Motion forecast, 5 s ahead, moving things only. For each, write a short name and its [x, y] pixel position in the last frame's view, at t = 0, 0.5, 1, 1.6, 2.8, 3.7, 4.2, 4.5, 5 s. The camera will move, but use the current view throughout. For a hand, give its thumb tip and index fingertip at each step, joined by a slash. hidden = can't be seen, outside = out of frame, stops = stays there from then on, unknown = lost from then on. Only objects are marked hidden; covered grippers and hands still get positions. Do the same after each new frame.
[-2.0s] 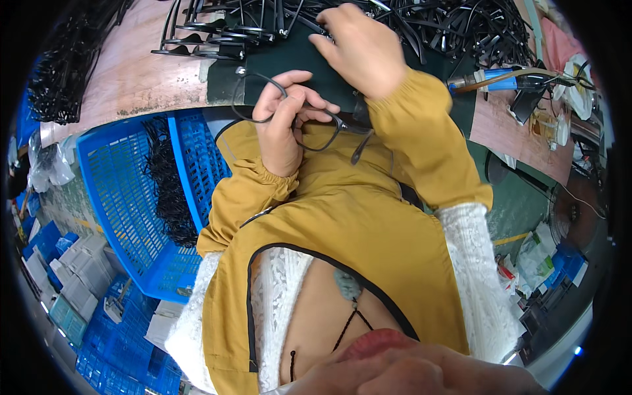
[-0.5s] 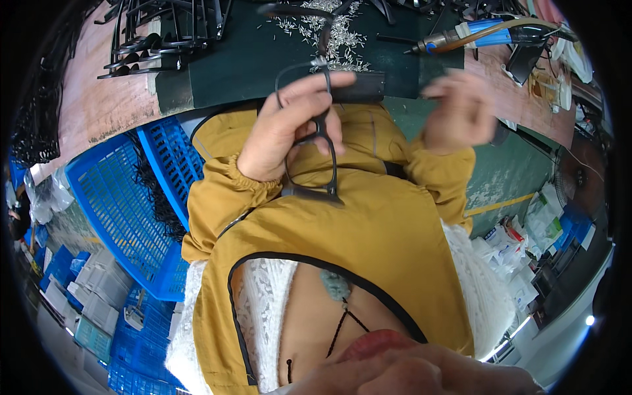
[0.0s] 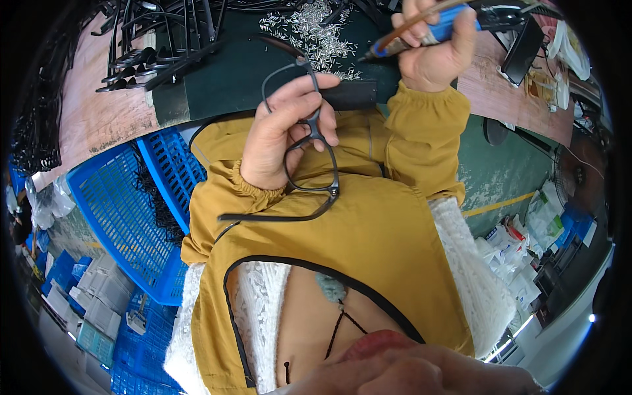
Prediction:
blue and black electric screwdriver: [449, 23] [455, 76] [439, 71] [466, 43] [466, 43] [471, 48] [434, 86] [439, 74] [463, 36]
black eyeglass frame: [311, 122] [338, 151] [337, 151] [316, 150] [316, 150] [337, 152] [335, 153] [332, 153] [284, 115]
black eyeglass temple arm: [282, 44] [299, 66] [300, 68] [342, 47] [348, 51] [297, 65] [296, 67] [296, 63] [224, 35]
left hand: [309, 95]/[334, 82] [348, 118]/[355, 120] [350, 116]/[361, 126] [334, 110]/[352, 114] [338, 113]/[353, 118] [339, 113]/[353, 114] [343, 150]/[361, 117] [344, 142]/[362, 119] [290, 107]/[291, 47]
right hand: [478, 0]/outside [458, 83]/[436, 43] [429, 74]/[416, 60] [361, 86]/[374, 62] [332, 72]/[333, 67] [500, 25]/[477, 8] [462, 84]/[432, 73] [463, 68]/[436, 63] [486, 3]/[464, 0]

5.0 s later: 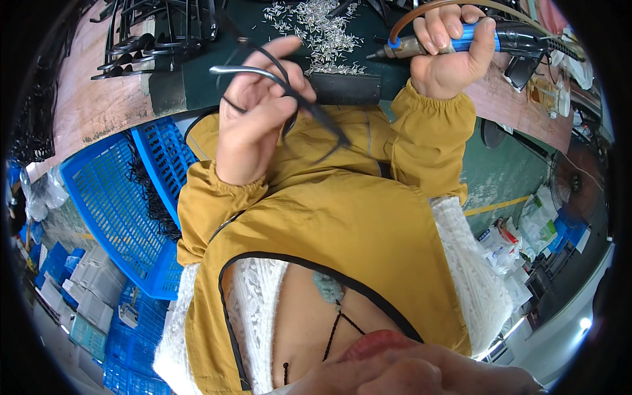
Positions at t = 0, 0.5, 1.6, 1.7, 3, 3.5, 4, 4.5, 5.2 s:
blue and black electric screwdriver: [474, 38] [455, 42] [441, 34] [440, 34] [479, 31] [482, 33] [493, 52] stops
black eyeglass frame: [286, 107] [322, 148] [333, 153] [332, 153] [148, 53] hidden hidden hidden hidden
stack of assembled black eyeglasses: [143, 46] [143, 46] [143, 46] [143, 46] [102, 56] [81, 86] [75, 96] stops
black eyeglass temple arm: [227, 22] [401, 134] [395, 133] [395, 134] hidden hidden hidden hidden hidden
left hand: [293, 99]/[296, 37] [333, 135]/[351, 115] [334, 143]/[348, 125] [335, 142]/[349, 124] [153, 60]/[153, 31] [68, 84]/[79, 82] unknown
right hand: [497, 7]/[476, 2] [476, 19]/outside [439, 15]/[426, 20] [438, 13]/[427, 18] [486, 24]/[474, 22] [484, 27]/[462, 11] [460, 5]/outside [476, 3]/outside [454, 111]/[449, 103]

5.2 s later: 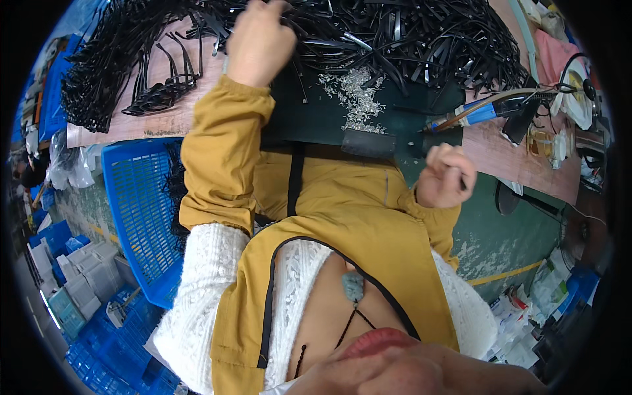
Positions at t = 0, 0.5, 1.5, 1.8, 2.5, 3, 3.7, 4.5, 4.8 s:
black eyeglass frame: hidden hidden [338, 170] [341, 171] [338, 168] [297, 139] [284, 102] [355, 179] [352, 181]
black eyeglass temple arm: [459, 178] [408, 147] [412, 126] [404, 130] [415, 120] [387, 122] [360, 126] [368, 185] [365, 183]
black eyeglass temple arm: hidden hidden hidden hidden hidden hidden hidden [418, 126] [402, 124]
left hand: [274, 21]/[278, 5] [274, 29]/[273, 2] [361, 182]/[343, 153] [362, 178]/[347, 153] [362, 175]/[345, 153] [309, 135]/[299, 114] [258, 76]/[289, 94] [363, 159]/[382, 174] [365, 164]/[381, 167]
right hand: [449, 161]/[444, 154] [399, 134]/[389, 128] [377, 125]/[376, 120] [374, 124]/[375, 123] [376, 124]/[375, 119] [366, 128]/[367, 102] [337, 40]/[336, 25] [386, 135]/[387, 129] [380, 131]/[381, 127]

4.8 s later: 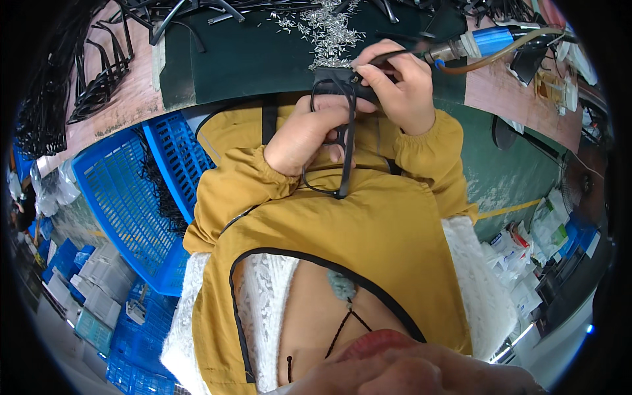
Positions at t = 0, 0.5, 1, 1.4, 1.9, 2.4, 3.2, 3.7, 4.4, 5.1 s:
blue and black electric screwdriver: [492, 40] [492, 40] [472, 26] [465, 24] [449, 65] [478, 39] [467, 21] [478, 34] [478, 34] [458, 25]
black eyeglass frame: [333, 133] [326, 112] [309, 121] [347, 145] [342, 143] [335, 145] [296, 85] [294, 107] [304, 116] [326, 139]
black eyeglass temple arm: [351, 133] [344, 108] [311, 121] [333, 152] [319, 148] [324, 155] [301, 76] [386, 95] [344, 199] [365, 211]
black eyeglass temple arm: [390, 55] [345, 17] [232, 40] [308, 51] [295, 59] [290, 48] outside [286, 28] [398, 99] [398, 115]
left hand: [346, 110]/[369, 110] [341, 72]/[353, 52] [306, 89]/[333, 82] [354, 113]/[362, 113] [353, 107]/[362, 109] [339, 101]/[358, 110] [275, 68]/[311, 45] [343, 98]/[308, 62] [329, 117]/[324, 100] [332, 132]/[345, 117]
right hand: [361, 67]/[362, 61] [507, 99]/[517, 84] [517, 11]/outside outside [462, 50]/[437, 42] [497, 6]/[472, 5] [470, 5]/[457, 2] [368, 88]/[378, 67] [369, 93]/[364, 79] [495, 7]/outside

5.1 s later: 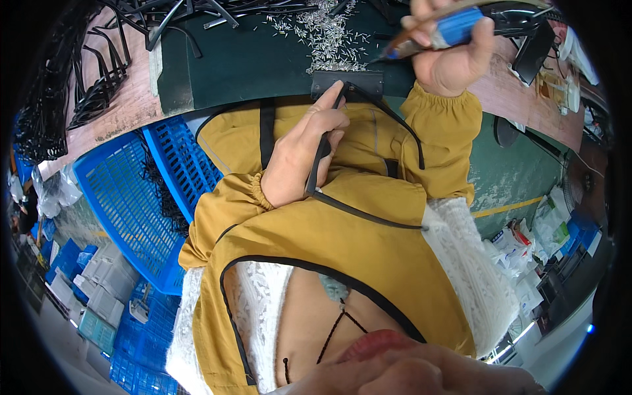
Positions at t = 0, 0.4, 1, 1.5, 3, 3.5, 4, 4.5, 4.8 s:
blue and black electric screwdriver: [458, 27] [442, 35] [435, 22] [471, 28] [483, 30] stops
black eyeglass frame: [324, 143] [321, 146] [320, 142] [145, 66] stops
black eyeglass frame: hidden hidden hidden hidden hidden hidden hidden outside [296, 80]
black eyeglass temple arm: [397, 118] [397, 126] [396, 124] [203, 25] hidden hidden hidden hidden hidden
black eyeglass temple arm: hidden hidden hidden hidden [414, 83] [409, 69] [408, 63] [512, 80] [435, 98]
left hand: [331, 135]/[343, 121] [334, 131]/[340, 120] [326, 125]/[333, 120] [109, 110]/[138, 103] unknown
right hand: [497, 8]/outside [445, 7]/outside [440, 6]/[417, 2] [474, 6]/[474, 4] [403, 79]/[399, 72] [390, 58]/[385, 55] [392, 55]/[384, 50] [498, 59]/[459, 35] [420, 86]/[402, 79]

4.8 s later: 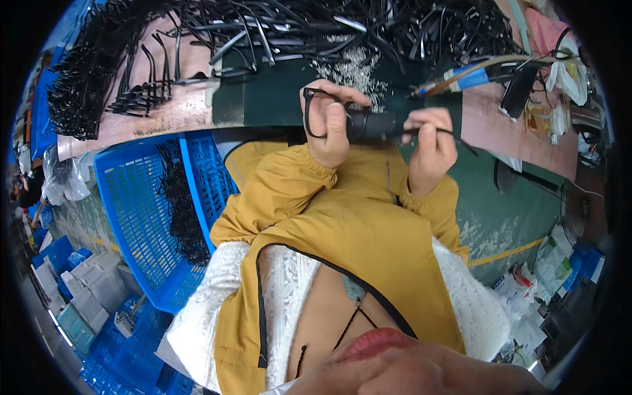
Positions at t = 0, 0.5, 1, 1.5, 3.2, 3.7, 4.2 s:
black eyeglass frame: [336, 111] [335, 151] [346, 156] [347, 155] [346, 161] [344, 163] [347, 145]
black eyeglass temple arm: [434, 130] [415, 98] [414, 98] [412, 101] [357, 174] [359, 161] [365, 141]
black eyeglass temple arm: hidden hidden hidden hidden [411, 97] [381, 93] hidden
left hand: [339, 104]/[336, 85] [361, 162]/[332, 125] [368, 161]/[346, 134] [369, 160]/[349, 138] [356, 137]/[377, 148] [359, 137]/[375, 149] [364, 112]/[374, 101]
right hand: [423, 121]/[410, 117] [387, 101]/[384, 95] [382, 101]/[383, 99] [379, 102]/[381, 104] [375, 112]/[377, 104] [367, 103]/[369, 98] [502, 99]/[499, 85]

